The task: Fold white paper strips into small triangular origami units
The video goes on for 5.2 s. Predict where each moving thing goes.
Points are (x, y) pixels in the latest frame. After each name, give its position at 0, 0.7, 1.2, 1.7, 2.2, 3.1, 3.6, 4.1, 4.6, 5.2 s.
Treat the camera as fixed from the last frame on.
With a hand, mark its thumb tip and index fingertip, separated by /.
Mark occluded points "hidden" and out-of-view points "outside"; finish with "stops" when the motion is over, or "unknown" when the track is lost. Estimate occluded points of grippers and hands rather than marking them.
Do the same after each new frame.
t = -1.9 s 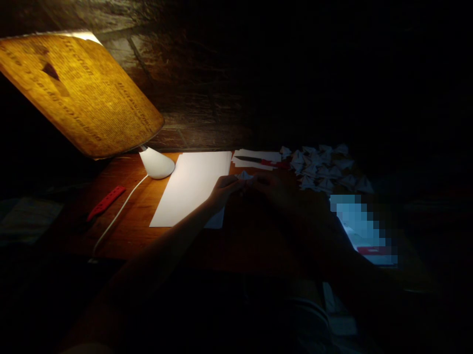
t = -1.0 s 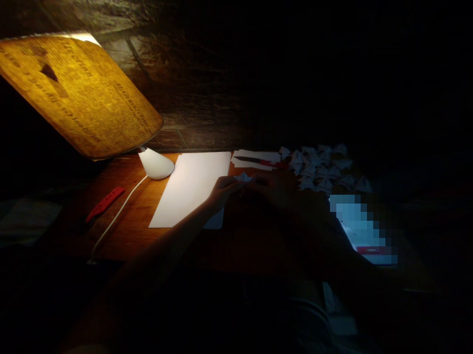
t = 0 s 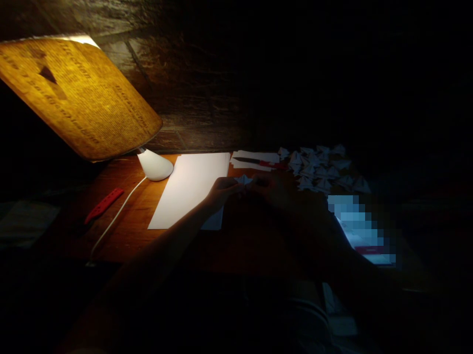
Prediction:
small white folded origami unit: (244, 181) (243, 182) (244, 176) (245, 184) (245, 180) (245, 180) (250, 183) (253, 187) (251, 196) (249, 196)
left hand: (247, 185)/(243, 193) (248, 185)/(242, 194) (242, 176)/(239, 183) (242, 177)/(243, 184) (243, 179)/(240, 182) (242, 181)/(239, 180) (248, 188)/(244, 184) (239, 179)/(238, 181) (237, 180)/(235, 179) (249, 195)/(250, 188)
right hand: (243, 186)/(252, 191) (242, 187)/(250, 191) (241, 182)/(249, 188) (244, 176)/(253, 184) (244, 177)/(255, 184) (246, 176)/(256, 185) (250, 174)/(259, 182) (255, 174)/(259, 181) (258, 178)/(258, 183) (257, 188)/(253, 189)

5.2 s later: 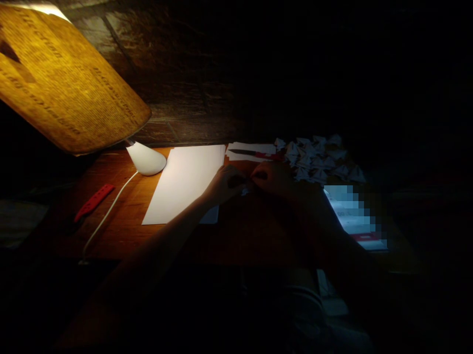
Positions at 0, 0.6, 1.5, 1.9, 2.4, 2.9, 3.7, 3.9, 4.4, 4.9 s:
small white folded origami unit: (245, 189) (246, 189) (245, 179) (243, 180) (244, 181) (242, 184) (240, 184) (238, 180) (239, 177) (239, 176)
left hand: (246, 188)/(246, 180) (244, 186)/(245, 180) (240, 176)/(239, 176) (240, 178)/(238, 181) (243, 179)/(237, 184) (243, 181)/(236, 185) (240, 177)/(235, 181) (237, 171)/(230, 176) (236, 172)/(232, 172) (242, 176)/(235, 174)
right hand: (253, 180)/(250, 181) (253, 181)/(248, 182) (250, 176)/(251, 175) (247, 178)/(249, 177) (246, 170)/(246, 173) (244, 180)/(246, 182) (242, 178)/(243, 180) (243, 171)/(242, 175) (243, 179)/(242, 175) (242, 177)/(241, 174)

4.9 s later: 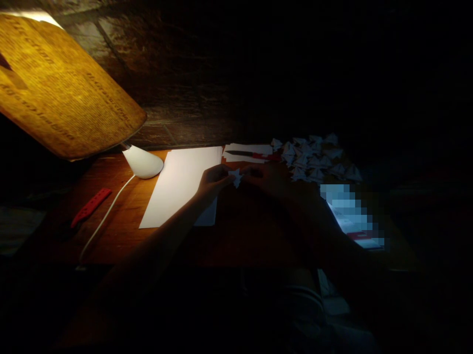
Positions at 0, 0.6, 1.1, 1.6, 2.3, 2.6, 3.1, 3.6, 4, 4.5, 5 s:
small white folded origami unit: (236, 177) (238, 173) (238, 172) (238, 176) (244, 185) (276, 166) (277, 169) hidden hidden hidden hidden
left hand: (239, 178)/(232, 176) (236, 172)/(233, 173) (240, 178)/(233, 184) (240, 181)/(228, 188) (246, 186)/(240, 188) (242, 181)/(239, 179) (241, 182)/(239, 179) (240, 182)/(239, 180) (239, 182)/(238, 181) (234, 176)/(231, 176) (233, 176)/(230, 176)
right hand: (238, 178)/(238, 175) (241, 174)/(244, 177) (238, 174)/(242, 176) (237, 177)/(243, 182) (242, 176)/(246, 178) (280, 158)/(278, 163) (289, 151)/(285, 154) (257, 175)/(254, 168) (266, 172)/(265, 168) (249, 180)/(244, 178) (246, 178)/(246, 177)

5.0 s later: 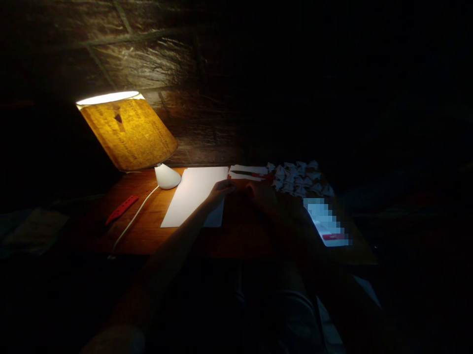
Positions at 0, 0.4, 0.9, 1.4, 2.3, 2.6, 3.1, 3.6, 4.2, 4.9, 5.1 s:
left hand: (238, 188)/(235, 189) (235, 189)/(234, 189) (216, 182)/(213, 176) (217, 190)/(205, 178) (215, 188)/(205, 178) (206, 183)/(196, 179) (204, 185)/(190, 181) (205, 185)/(192, 177) (217, 198)/(210, 180) stops

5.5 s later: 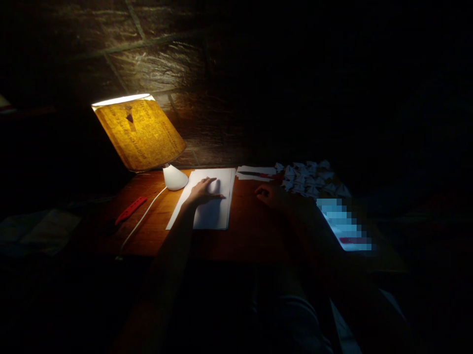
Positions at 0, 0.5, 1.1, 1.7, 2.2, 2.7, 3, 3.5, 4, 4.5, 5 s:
white sheet of paper: (205, 199) (205, 198) (217, 200) (228, 210) (230, 210) (232, 211) (234, 211) (243, 216) (260, 213) stops
left hand: (223, 197)/(217, 180) (223, 197)/(218, 178) (237, 208)/(237, 183) (242, 199)/(245, 187) (228, 190)/(224, 183) (230, 190)/(229, 190) (232, 192)/(233, 189) (239, 201)/(244, 193) (235, 196)/(239, 187) (232, 195)/(234, 187) (229, 200)/(236, 186)
right hand: (259, 196)/(255, 194) (258, 196)/(255, 193) (255, 197)/(254, 194) (253, 196)/(254, 181) (257, 199)/(255, 183) (251, 204)/(255, 185) (250, 203)/(255, 182) (250, 199)/(255, 172) (266, 194)/(262, 169) stops

